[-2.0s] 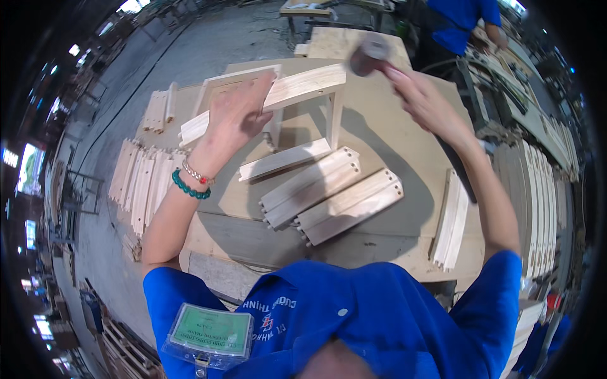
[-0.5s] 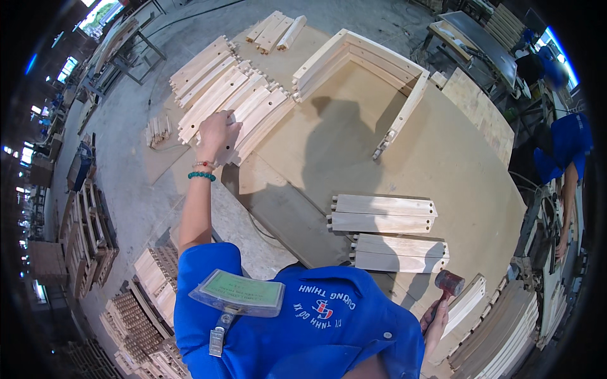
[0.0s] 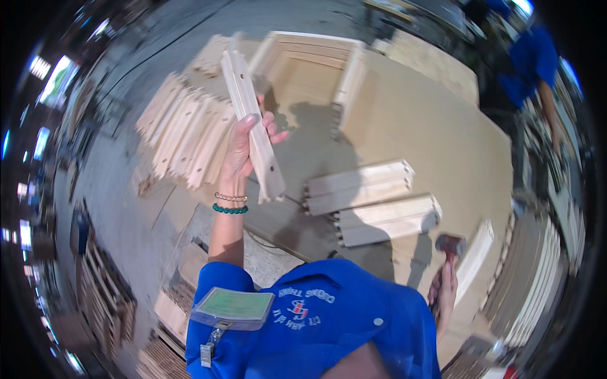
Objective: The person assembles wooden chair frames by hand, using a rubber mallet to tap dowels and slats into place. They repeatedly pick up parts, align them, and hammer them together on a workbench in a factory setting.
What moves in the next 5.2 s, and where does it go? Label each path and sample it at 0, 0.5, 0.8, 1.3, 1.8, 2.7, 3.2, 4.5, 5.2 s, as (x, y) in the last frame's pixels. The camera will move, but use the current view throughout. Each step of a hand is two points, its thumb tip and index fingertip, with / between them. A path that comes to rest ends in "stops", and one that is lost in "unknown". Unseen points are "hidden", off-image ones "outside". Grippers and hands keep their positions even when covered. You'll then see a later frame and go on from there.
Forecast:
red-headed rubber mallet: (449, 263) (452, 281) (457, 276) (455, 265) (544, 180) (493, 151) (478, 179) (494, 234) (573, 237)
wooden side slat with end holes: (358, 178) (358, 178) (358, 178) (358, 178) (358, 178) (343, 169) (335, 163) (408, 125) (419, 139)
wooden cross slat with dowels: (252, 126) (382, 109) (381, 109) (398, 114) (409, 129) (407, 133) (404, 150) (415, 151) (421, 160)
left hand: (253, 114)/(263, 104) (422, 126)/(409, 119) (417, 122)/(401, 110) (429, 134)/(416, 119) (436, 152)/(424, 133) (423, 154)/(415, 131) (355, 162)/(349, 145) (374, 151)/(388, 119) (380, 147)/(407, 120)
right hand: (448, 264)/(441, 261) (451, 282)/(440, 286) (455, 277)/(445, 281) (452, 267)/(443, 269) (541, 183)/(528, 173) (481, 150)/(470, 148) (470, 169)/(453, 165) (490, 237)/(478, 233) unknown

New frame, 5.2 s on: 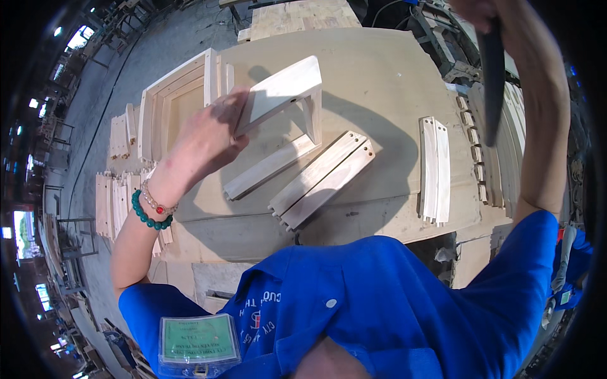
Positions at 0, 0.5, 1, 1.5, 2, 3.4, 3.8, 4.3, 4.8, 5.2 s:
red-headed rubber mallet: (489, 43) (428, 80) (409, 177) (384, 204) (344, 191) (365, 173) (366, 132) (366, 132) (366, 132) (361, 148)
wooden side slat with end holes: (272, 97) (213, 85) (120, 113) (121, 122) (132, 123) stops
wooden side slat with end holes: (270, 168) (239, 168) (202, 71) (192, 85) (203, 74) stops
wooden cross slat with dowels: (312, 109) (286, 97) (155, 58) (153, 72) (167, 66) stops
wooden side slat with end holes: (316, 173) (316, 173) (316, 173) (316, 173) (304, 151) (280, 117) stops
wooden side slat with end holes: (328, 188) (328, 188) (328, 188) (328, 188) (313, 163) (283, 133) stops
wooden cross slat with dowels: hidden hidden hidden hidden hidden (228, 104) (323, 85) (239, 73) (260, 70) (268, 70)
left hand: (238, 132)/(245, 92) (180, 125)/(180, 92) (128, 114)/(128, 120) (126, 117)/(116, 120) (308, 189)/(289, 151) (246, 98)/(235, 96) (314, 105)/(312, 104) (263, 69)/(248, 67) (284, 71)/(266, 66) (292, 74)/(272, 66)

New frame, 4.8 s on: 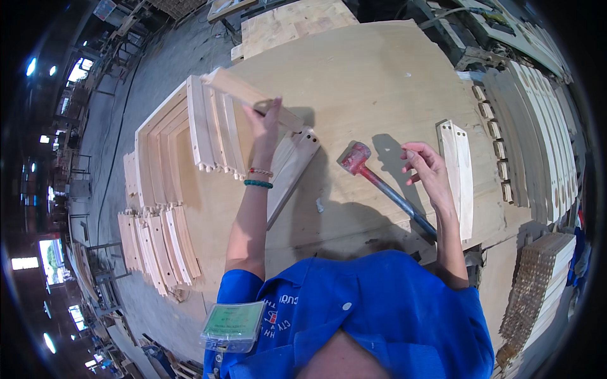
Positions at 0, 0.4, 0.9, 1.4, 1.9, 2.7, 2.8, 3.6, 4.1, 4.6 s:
red-headed rubber mallet: (377, 181) (374, 181) (404, 129) (239, 39) (308, 71) (440, 163) (442, 168) (504, 139) (473, 52) (403, 161)
wooden side slat with end holes: (282, 163) (282, 163) (282, 163) (282, 163) (257, 173) (197, 159) (202, 154) (238, 121) (238, 126) (114, 160)
wooden side slat with end holes: (292, 177) (292, 177) (292, 177) (292, 177) (292, 177) (292, 177) (292, 177) (284, 193) (284, 192) (277, 151)
wooden cross slat with dowels: (254, 99) (264, 98) (282, 92) (292, 90) (291, 113) (260, 127) (264, 127) (297, 110) (297, 113) (185, 80)
left hand: (280, 98)/(260, 93) (289, 100)/(267, 92) (303, 106)/(277, 96) (305, 108)/(280, 98) (275, 158)/(258, 148) (213, 180)/(203, 156) (214, 172)/(205, 147) (245, 135)/(231, 116) (252, 141)/(231, 126) (128, 145)/(121, 142)
right hand: (409, 153)/(404, 150) (381, 196)/(388, 179) outside (299, 57)/(313, 52) (312, 78)/(319, 81) (441, 167)/(434, 174) (442, 171)/(434, 178) outside/(418, 10) unknown

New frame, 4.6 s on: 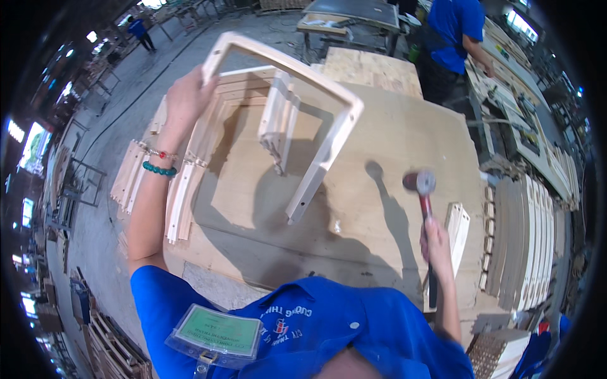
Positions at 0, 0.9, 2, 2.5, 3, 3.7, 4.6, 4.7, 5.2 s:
red-headed rubber mallet: (427, 210) (365, 246) (363, 238) (425, 240) (431, 236) (429, 235) (444, 241) (465, 241) (465, 241)
wooden side slat with end holes: (202, 81) (166, 100) (173, 110) stops
wooden side slat with end holes: (322, 166) (241, 92) (262, 90) stops
wooden cross slat with dowels: (292, 64) (216, 67) (228, 63) stops
wooden side slat with end holes: (451, 232) (451, 232) (376, 148) (335, 194) (330, 201) stops
wooden side slat with end holes: (461, 237) (461, 237) (384, 160) (337, 209) (337, 216) stops
wooden cross slat with dowels: hidden hidden hidden hidden (175, 205) (262, 194) (365, 175) (377, 183) (344, 152)
left hand: (214, 80)/(205, 73) (187, 85)/(174, 83) (362, 169)/(366, 145) (324, 221)/(330, 184) (187, 207)/(175, 203) (285, 214)/(273, 177) (360, 159)/(364, 168) (370, 164)/(377, 175) (368, 167)/(359, 149)
right hand: (428, 218)/(423, 233) (415, 243)/(438, 234) (356, 242)/(368, 233) (422, 250)/(424, 250) (428, 238)/(433, 239) (423, 239)/(427, 241) (415, 234)/(436, 224) (408, 222)/(430, 200) (436, 200)/(437, 179)

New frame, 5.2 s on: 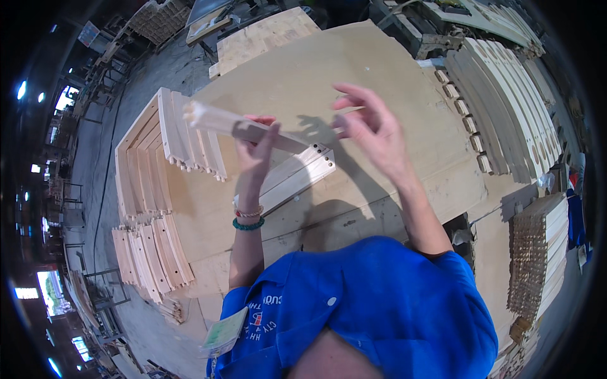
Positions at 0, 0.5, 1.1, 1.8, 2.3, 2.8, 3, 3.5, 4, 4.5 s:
red-headed rubber mallet: (396, 144) (396, 144) (392, 154) (392, 139) (305, 98) (301, 109) (314, 113) (398, 125) (439, 156) (431, 165)
wooden side slat with end holes: (282, 173) (282, 173) (282, 173) (282, 173) (282, 173) (282, 173) (253, 178) (210, 150) (212, 152) (228, 141)
wooden cross slat with dowels: (249, 130) (272, 129) (281, 104) (302, 113) (314, 123) (303, 117) (315, 129) (284, 137) (278, 146) (293, 137)
left hand: (277, 128)/(262, 118) (289, 122)/(280, 118) (295, 97)/(285, 99) (326, 125)/(309, 135) (331, 127)/(301, 114) (325, 127)/(293, 115) (314, 135)/(290, 111) (226, 166)/(222, 155) (215, 181)/(207, 159) (222, 174)/(218, 144)
right hand: (342, 119)/(337, 98) (414, 145)/(408, 141) (393, 170)/(399, 156) (395, 144)/(395, 142) (342, 79)/(349, 79) (342, 100)/(354, 115) (351, 98)/(355, 122) (409, 135)/(405, 150) (424, 164)/(419, 175) (408, 178)/(407, 175)

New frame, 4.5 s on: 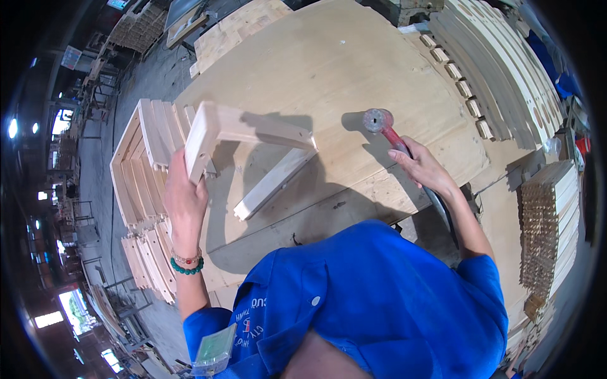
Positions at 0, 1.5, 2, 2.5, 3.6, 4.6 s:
red-headed rubber mallet: (395, 140) hidden hidden outside (329, 51) (349, 143)
wooden side slat with end holes: (199, 144) (165, 180) (164, 187) (155, 205) (171, 197) (106, 200)
wooden side slat with end holes: (274, 183) (252, 205) (262, 205) hidden hidden (148, 107)
wooden cross slat with dowels: (261, 128) (283, 120) hidden hidden hidden (98, 131)
left hand: (197, 178)/(188, 151) (234, 125)/(228, 105) (246, 139)/(239, 113) (232, 138)/(222, 132) (235, 144)/(230, 132) (93, 178)/(97, 180)

